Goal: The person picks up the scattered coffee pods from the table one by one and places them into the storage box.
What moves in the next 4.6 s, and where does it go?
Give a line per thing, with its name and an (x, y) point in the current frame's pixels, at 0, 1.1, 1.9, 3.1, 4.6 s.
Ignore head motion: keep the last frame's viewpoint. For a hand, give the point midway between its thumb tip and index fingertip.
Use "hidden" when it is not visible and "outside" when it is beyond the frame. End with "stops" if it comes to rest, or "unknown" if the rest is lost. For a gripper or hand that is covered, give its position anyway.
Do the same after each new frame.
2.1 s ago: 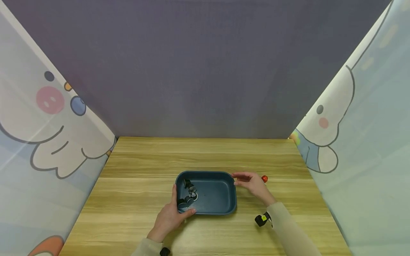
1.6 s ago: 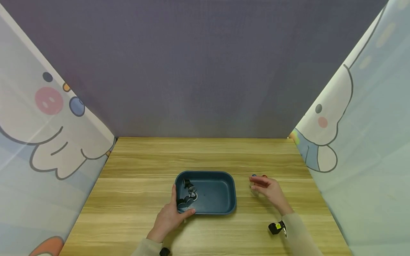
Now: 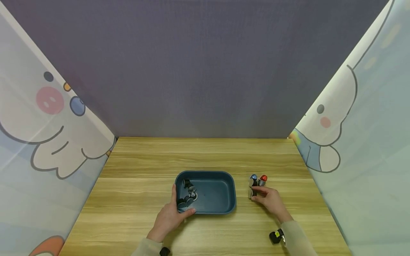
dark coffee pod with silver lid: (252, 193) (253, 192) (254, 185) (235, 168) (203, 166)
right hand: (253, 197) (255, 195) (257, 188) (235, 171) (202, 169)

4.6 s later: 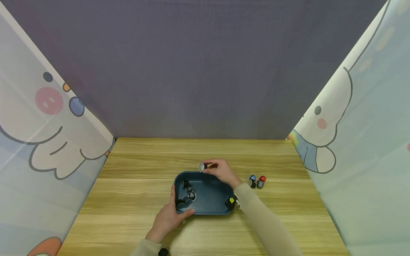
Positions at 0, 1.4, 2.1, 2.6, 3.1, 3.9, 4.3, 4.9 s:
dark coffee pod with silver lid: (202, 167) (194, 179) (196, 189) (196, 190) (200, 194) stops
right hand: (202, 169) (192, 182) (195, 192) (195, 192) (195, 191) (196, 189) (203, 186) (218, 181)

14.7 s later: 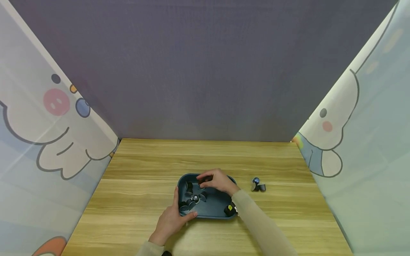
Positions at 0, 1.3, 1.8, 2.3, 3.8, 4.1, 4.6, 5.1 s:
right hand: (197, 185) (234, 175) (250, 180) (260, 184) (266, 193) (267, 193) stops

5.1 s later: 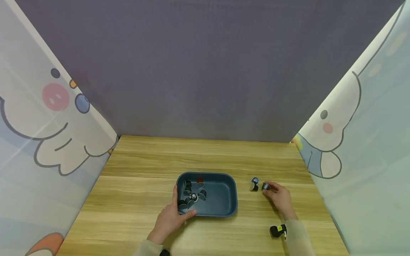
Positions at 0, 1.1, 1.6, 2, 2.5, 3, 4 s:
blue-gray coffee pod: (266, 187) (259, 179) (247, 180) (238, 177) (229, 171) (221, 164) (210, 165)
right hand: (267, 190) (260, 183) (247, 185) (237, 181) (227, 175) (219, 168) (208, 168)

